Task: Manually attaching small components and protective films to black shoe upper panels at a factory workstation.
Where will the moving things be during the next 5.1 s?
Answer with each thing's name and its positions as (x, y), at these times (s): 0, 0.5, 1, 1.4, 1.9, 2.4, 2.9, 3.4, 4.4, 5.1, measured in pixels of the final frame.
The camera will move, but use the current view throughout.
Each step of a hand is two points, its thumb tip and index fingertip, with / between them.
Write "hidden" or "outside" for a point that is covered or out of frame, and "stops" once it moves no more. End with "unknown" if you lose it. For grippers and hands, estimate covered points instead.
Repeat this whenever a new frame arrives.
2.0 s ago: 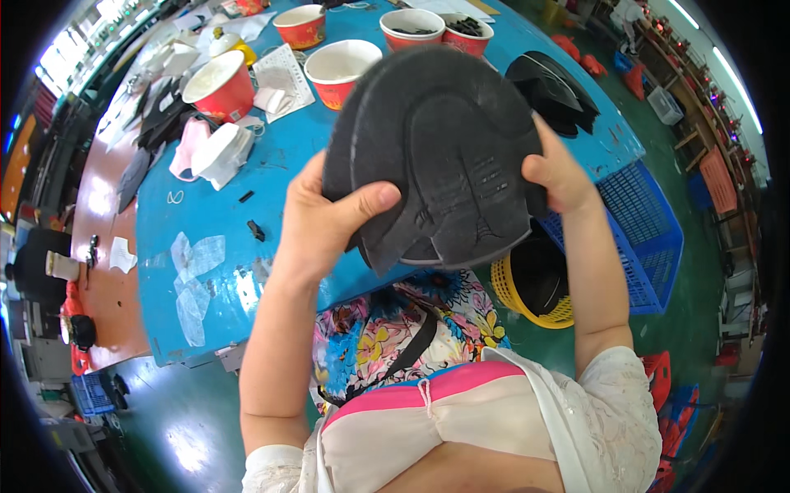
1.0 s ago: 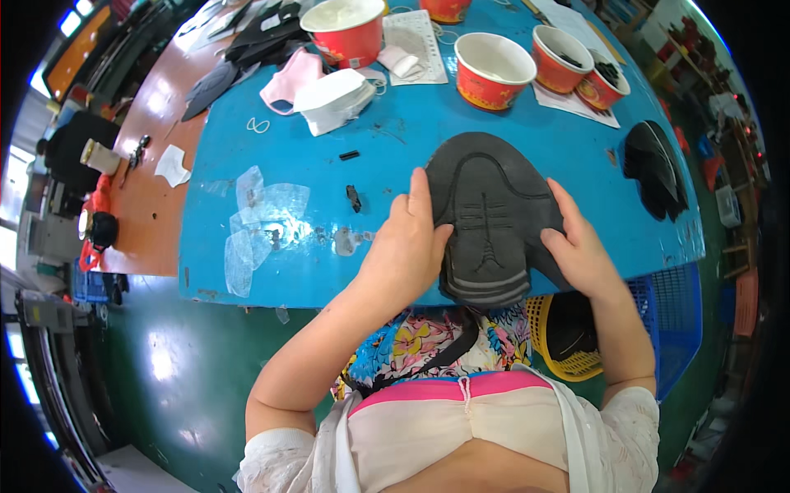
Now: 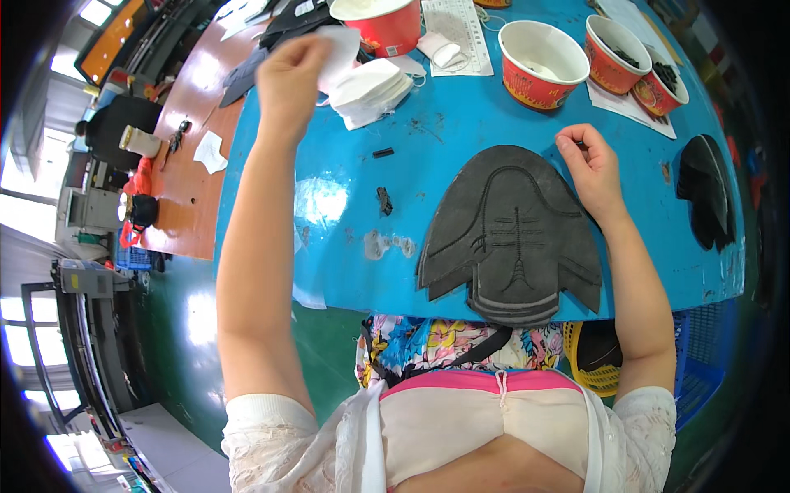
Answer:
white adhesive patch: (336, 57) (407, 266) (419, 280) (391, 298) (410, 228) (434, 296) (491, 310) (505, 289) (525, 368) (527, 214)
left hand: (323, 42)/(324, 39) (394, 241)/(400, 227) (415, 269)/(420, 255) (285, 267)/(339, 193) (306, 167)/(355, 125) (423, 278)/(430, 266) (481, 289)/(486, 285) (507, 324)/(500, 283) (399, 265)/(403, 262) (488, 306)/(494, 297)
right hand: (560, 139)/(559, 138) (461, 255)/(448, 241) (466, 246)/(459, 243) (349, 329)/(328, 312) (342, 331)/(340, 327) (483, 349)/(475, 326) (522, 298)/(520, 287) (511, 294)/(508, 292) (560, 369)/(566, 372) (543, 203)/(550, 195)

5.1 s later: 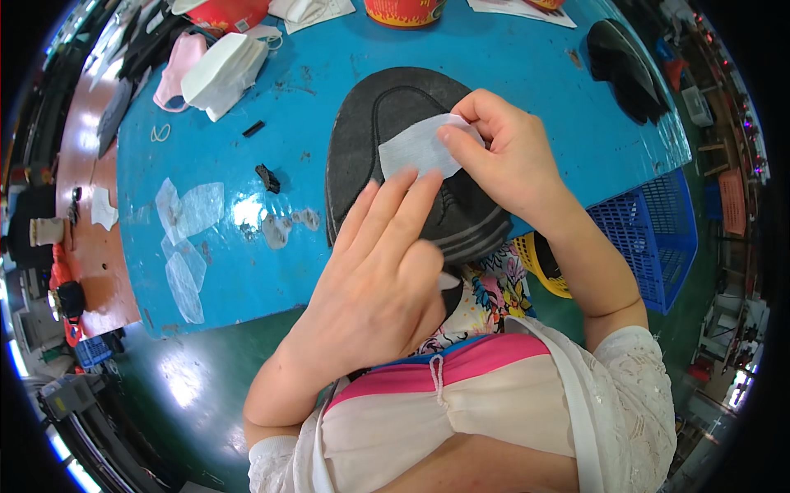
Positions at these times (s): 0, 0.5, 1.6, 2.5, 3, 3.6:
black shoe upper panel: (413, 158) (413, 158) (564, 120) stops
white adhesive patch: (426, 148) (424, 156) (570, 124) stops
white adhesive patch: hidden (412, 259) (407, 249) (421, 236) (399, 257) (407, 223)
left hand: (419, 275)/(420, 262) (380, 237)/(383, 225) (377, 223)/(379, 211) (449, 275)/(426, 226) (429, 267)/(409, 227) (397, 243)/(404, 232)
right hand: (445, 130)/(451, 121) (438, 219)/(443, 119) (610, 108)/(610, 102) (428, 244)/(443, 235) (419, 232)/(412, 235) (416, 235)/(407, 240)

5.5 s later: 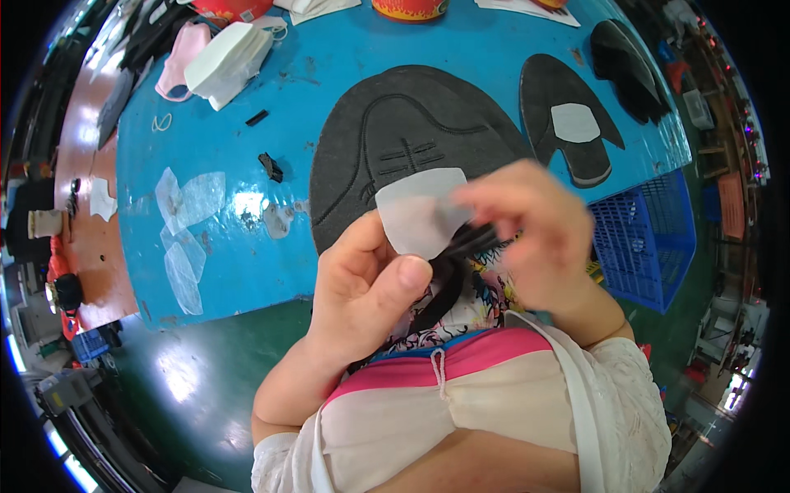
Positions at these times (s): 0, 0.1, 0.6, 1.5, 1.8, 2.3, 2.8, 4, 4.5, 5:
black shoe upper panel: (410, 154) (410, 154) (410, 154) (410, 154) (402, 165) (575, 108) stops
white adhesive patch: (421, 212) (431, 214) (430, 174) (404, 165) (403, 163) (579, 108) hidden (580, 112) stops
white adhesive patch: hidden hidden hidden hidden hidden hidden hidden (421, 250) (448, 200) (422, 213)
left hand: (422, 263)/(433, 202) (413, 248)/(428, 202) (390, 192)/(375, 165) (394, 238)/(380, 190) (368, 227)/(360, 202) (255, 247)/(235, 214) (207, 99)/(198, 75) (362, 243)/(370, 233) (472, 285)/(446, 226) (419, 248)/(420, 226)
right hand: (467, 230)/(474, 191) (471, 200)/(479, 162) (448, 160)/(463, 153) (435, 251)/(439, 152) (467, 159)/(487, 126) (622, 97)/(625, 87) (554, 113)/(553, 100) (478, 201)/(458, 196) (450, 231)/(455, 225) (446, 221)/(435, 222)

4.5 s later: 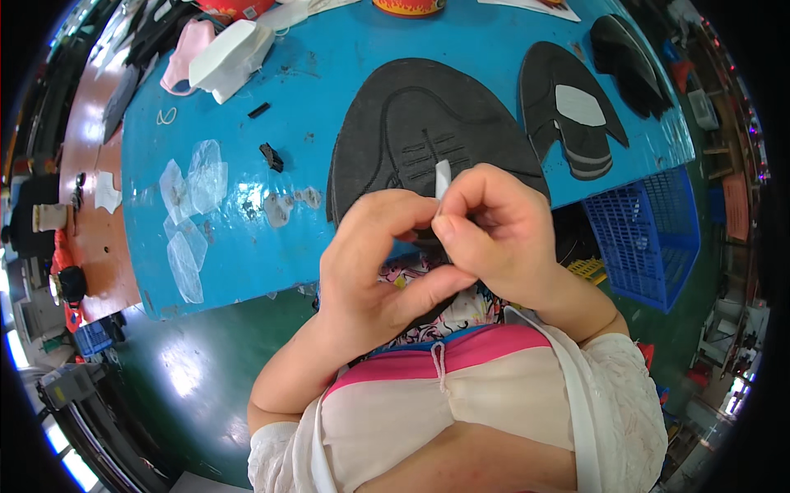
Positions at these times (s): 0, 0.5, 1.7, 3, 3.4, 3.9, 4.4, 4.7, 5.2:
black shoe upper panel: (430, 148) (430, 148) (430, 148) (430, 148) (430, 148) (430, 148) (434, 155) (565, 109) (568, 109)
white adhesive patch: (442, 191) (416, 204) (425, 210) (433, 162) (413, 158) (428, 166) (435, 166) (568, 112) (573, 110)
white adhesive patch: hidden hidden hidden hidden hidden hidden (375, 239) (410, 210) (425, 213)
left hand: (466, 276)/(439, 216) (413, 238)/(414, 216) (389, 224)/(397, 212) (409, 250)/(412, 230) (415, 242)/(409, 230) (367, 266)/(365, 263) (350, 251)/(357, 257) (389, 179)/(381, 145) (389, 178)/(386, 154)
right hand: (443, 221)/(448, 215) (439, 211)/(429, 213) (440, 214)/(434, 205) (476, 163)/(468, 154) (430, 258)/(421, 161) (474, 188)/(497, 110) (510, 137)/(523, 125) (625, 96)/(629, 85) (478, 205)/(458, 192)

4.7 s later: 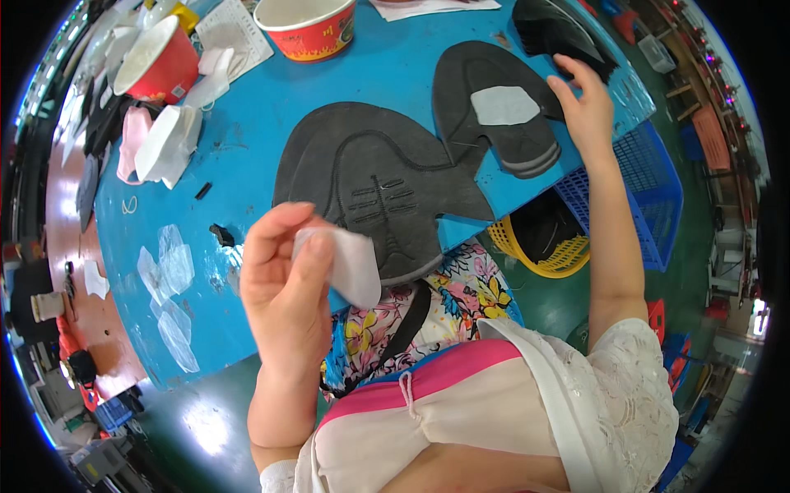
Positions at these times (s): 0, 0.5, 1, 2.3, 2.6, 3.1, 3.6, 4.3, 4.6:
white adhesive patch: (343, 263) (356, 263) (331, 280) (363, 269) (365, 271) (368, 291) (358, 277) (340, 155) (363, 198)
clear backing film: hidden hidden hidden hidden hidden hidden (362, 304) (258, 301) (272, 308)
left hand: (315, 240)/(303, 207) (313, 240)/(307, 216) (277, 264)/(270, 243) (374, 286)/(374, 286) (382, 292)/(385, 289) (372, 304)/(376, 304) (350, 295)/(353, 299) (237, 303)/(243, 320) (269, 328)/(265, 338)
right hand: (560, 71)/(563, 57) (408, 241)/(388, 232) (386, 263)/(384, 263) (363, 274)/(387, 280) (367, 267)/(391, 278) (371, 273)/(381, 286) (396, 241)/(375, 238) (393, 163)/(386, 151) (418, 208)/(407, 199)

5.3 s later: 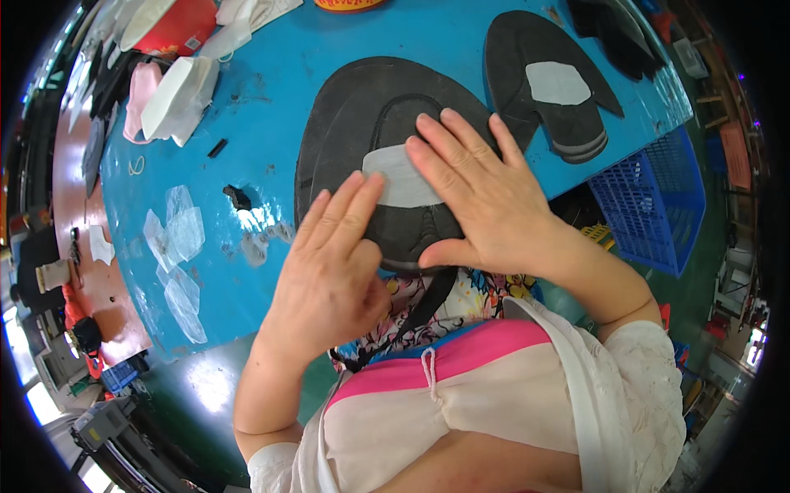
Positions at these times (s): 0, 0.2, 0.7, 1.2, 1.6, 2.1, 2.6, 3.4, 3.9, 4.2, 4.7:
black shoe upper panel: (413, 173) (413, 173) (387, 186) (552, 79) (561, 79) stops
white adhesive patch: (405, 176) (401, 174) (389, 192) (558, 80) (563, 80) (571, 81) stops
white adhesive patch: hidden hidden hidden hidden hidden (184, 88) (150, 136) (291, 268) (360, 254) (393, 266) (378, 260)
left hand: (362, 274)/(358, 270) (374, 287)/(371, 281) (376, 289)/(374, 294) (239, 271)/(229, 271) (183, 191)/(172, 158) (167, 119)/(165, 114) (128, 171)/(124, 162) (257, 282)/(256, 267) (374, 272)/(337, 235) (376, 275)/(367, 263) (414, 301)/(381, 276)
right hand: (424, 254)/(416, 147) (430, 258)/(425, 149) (446, 170)/(456, 122) (591, 46)/(588, 31) (497, 67)/(491, 49) (483, 87)/(483, 74) (475, 87)/(475, 75) (327, 259)/(326, 227) (389, 255)/(381, 245) (416, 259)/(408, 254) (409, 251)/(416, 238)

